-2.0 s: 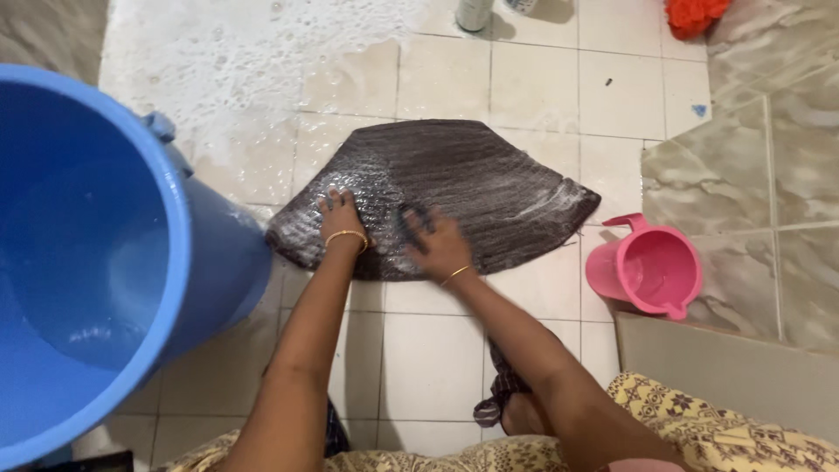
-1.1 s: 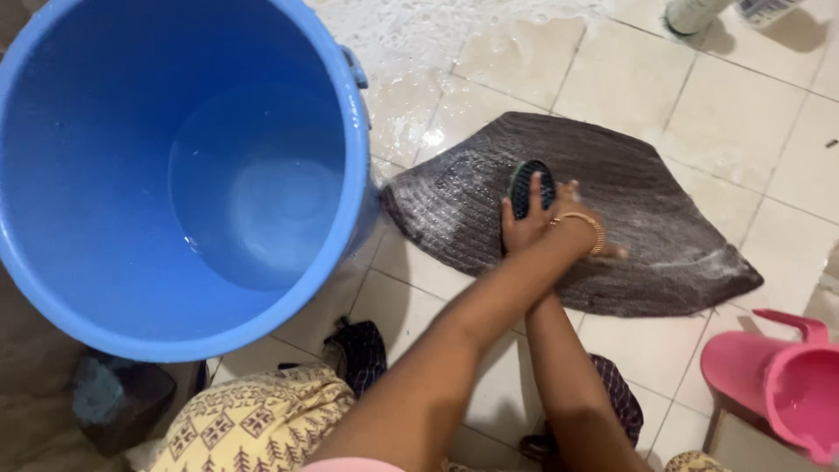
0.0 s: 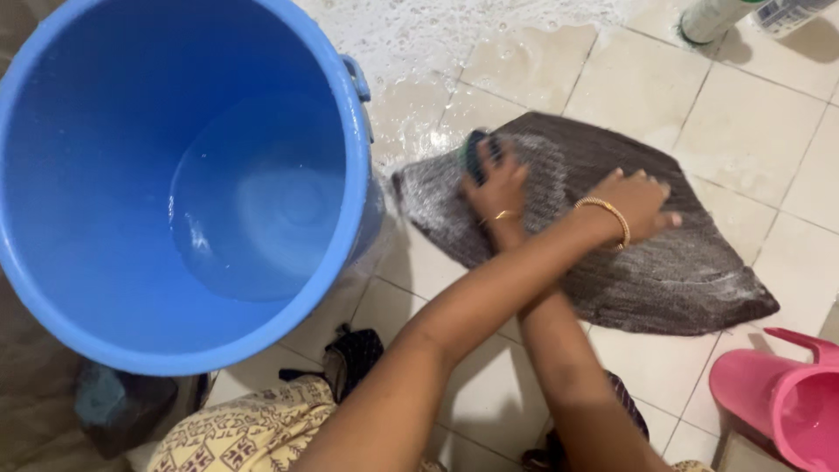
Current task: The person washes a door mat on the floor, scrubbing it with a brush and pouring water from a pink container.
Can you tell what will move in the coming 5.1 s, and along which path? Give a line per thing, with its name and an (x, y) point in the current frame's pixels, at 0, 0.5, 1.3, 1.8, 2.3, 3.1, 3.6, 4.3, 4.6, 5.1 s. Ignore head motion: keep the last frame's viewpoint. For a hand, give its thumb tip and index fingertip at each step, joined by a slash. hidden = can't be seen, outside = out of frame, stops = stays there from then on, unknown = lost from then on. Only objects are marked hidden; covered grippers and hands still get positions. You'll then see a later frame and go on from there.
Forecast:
dark blue and green scrub brush: (480, 157) (446, 177) (543, 150) (420, 228) (442, 201) (500, 149) (580, 175) (552, 195) (594, 201) (475, 236)
left hand: (680, 226)/(664, 195) (675, 198)/(678, 172) (556, 271)/(547, 227) (556, 306)/(548, 232) (568, 293)/(557, 228) (477, 189)/(477, 163) (470, 218)/(477, 177) (472, 224)/(470, 169) (481, 220)/(475, 164) (499, 185)/(474, 184)
right hand: (462, 181)/(481, 142) (438, 197)/(448, 161) (520, 163)/(547, 139) (406, 227)/(414, 207) (431, 223)/(446, 202) (483, 170)/(503, 138) (550, 183)/(592, 169) (521, 210)/(569, 189) (576, 211)/(619, 195) (477, 247)/(504, 226)

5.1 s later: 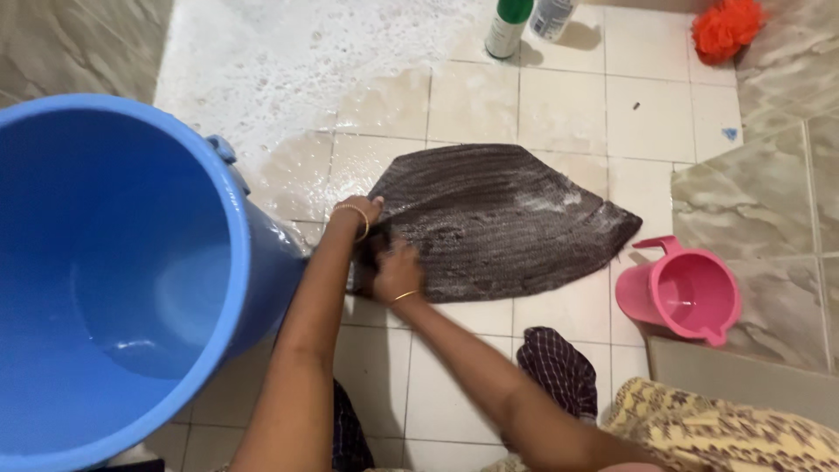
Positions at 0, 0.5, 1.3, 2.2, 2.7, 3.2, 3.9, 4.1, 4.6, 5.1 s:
dark blue and green scrub brush: (378, 249) (565, 211) (539, 244) (433, 230) (599, 193) (488, 184) (441, 169) (560, 165) (395, 177) (395, 162)
left hand: (384, 200)/(367, 208) (358, 203)/(346, 199) (382, 243)/(362, 191) (400, 260)/(360, 187) (405, 267)/(365, 192) (402, 264)/(363, 189) (404, 262)/(366, 185) (407, 263)/(366, 189) (406, 272)/(358, 200) (408, 269)/(356, 199)
right hand: (382, 258)/(399, 231) (536, 213)/(566, 201) (509, 247)/(558, 235) (422, 251)/(438, 220) (574, 186)/(610, 186) (478, 194)/(514, 176) (437, 190)/(470, 166) (531, 161)/(559, 150) (394, 191)/(418, 164) (383, 180)/(403, 150)

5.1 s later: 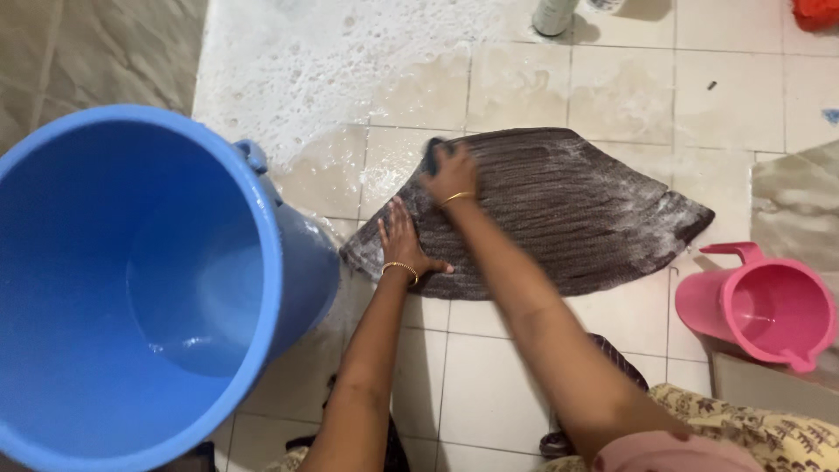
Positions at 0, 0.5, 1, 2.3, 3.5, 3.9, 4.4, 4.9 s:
dark blue and green scrub brush: (438, 159) (450, 228) (545, 250) (495, 237) (486, 211) (371, 199) (442, 225) (476, 234)
left hand: (452, 270)/(398, 199) (451, 268)/(404, 200) (500, 231)/(466, 209) (515, 259)/(513, 218) (508, 221)/(495, 184) (410, 198)/(380, 174) (471, 234)/(455, 200) (498, 243)/(483, 210)
right hand: (425, 178)/(446, 145) (451, 248)/(449, 212) (514, 258)/(580, 241) (553, 242)/(558, 246) (577, 237)/(562, 243) (575, 236)/(561, 242) (585, 240)/(566, 240) (583, 239)/(562, 240)

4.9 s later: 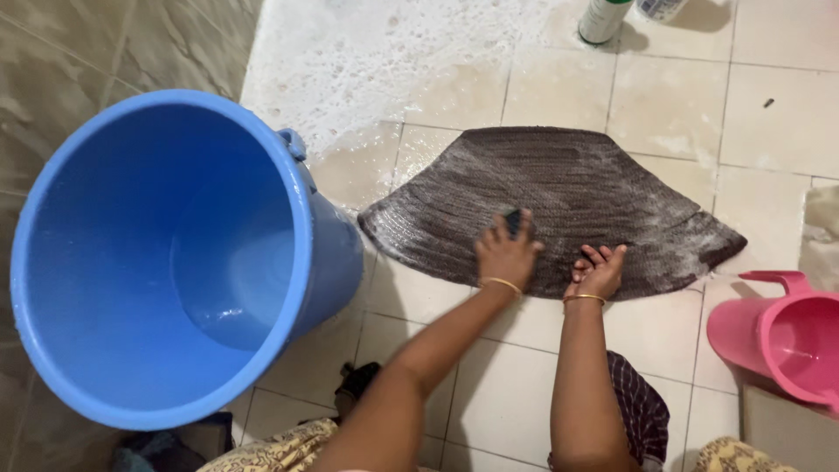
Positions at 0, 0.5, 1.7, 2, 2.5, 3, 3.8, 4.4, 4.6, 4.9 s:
dark blue and green scrub brush: (513, 229) (388, 193) (531, 212) (432, 165) (535, 184) (613, 223) (621, 172) (631, 184) (569, 129) (540, 140)
left hand: (534, 242)/(522, 206) (415, 196)/(394, 174) (543, 229)/(536, 201) (464, 173)/(444, 148) (553, 207)/(550, 172) (628, 229)/(624, 193) (629, 190)/(630, 153) (639, 190)/(637, 160) (591, 146)/(583, 114) (564, 158)/(554, 127)
right hand: (627, 248)/(604, 247) (628, 248)/(604, 249) (649, 271)/(625, 268) (650, 275)/(627, 273) (654, 275)/(633, 284) (628, 267)/(636, 278) (629, 265)/(632, 271) (624, 262)/(628, 266) stops

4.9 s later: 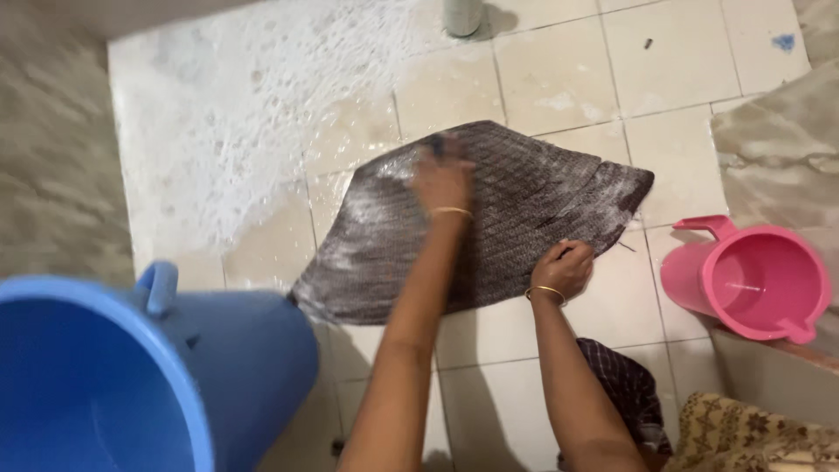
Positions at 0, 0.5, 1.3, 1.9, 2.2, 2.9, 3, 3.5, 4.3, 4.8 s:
dark blue and green scrub brush: (439, 153) (367, 179) (386, 210) (493, 254) (506, 259) (370, 239) (446, 246) (316, 244) (324, 265) (354, 280)
left hand: (470, 164)/(449, 135) (399, 180)/(377, 154) (410, 213)/(389, 185) (521, 264)/(511, 231) (529, 266)/(517, 233) (398, 235)/(366, 218) (466, 251)/(446, 224) (345, 230)/(316, 214) (356, 249)/(322, 252) (377, 276)/(352, 254)
right hand: (563, 242)/(570, 247) (566, 242)/(572, 248) (547, 249)/(554, 246) (543, 227)/(543, 230) (544, 259)/(539, 238) (546, 286)/(512, 259) (544, 287)/(517, 265) (537, 276)/(516, 263) (590, 274)/(582, 259) (586, 275)/(573, 256)

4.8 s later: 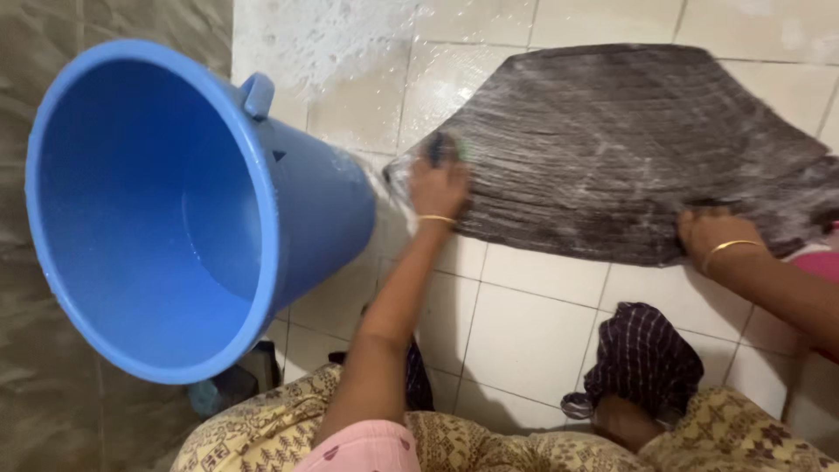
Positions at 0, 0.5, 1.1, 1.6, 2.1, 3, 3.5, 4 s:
dark blue and green scrub brush: (443, 156) (568, 205) (598, 221) (471, 136) (589, 168) (558, 197) (564, 104) (711, 73)
left hand: (468, 160)/(451, 126) (578, 231)/(588, 200) (606, 237)/(618, 201) (498, 154)/(491, 114) (605, 193)/(616, 150) (475, 169)/(447, 130) (482, 143)/(451, 129) (482, 145)/(454, 130)
right hand: (699, 240)/(693, 215) (699, 240)/(698, 223) (703, 247)/(701, 229) (689, 233)/(687, 220) (694, 243)/(683, 220) (587, 205)/(530, 172) (554, 151)/(588, 82) (671, 122)/(722, 60)

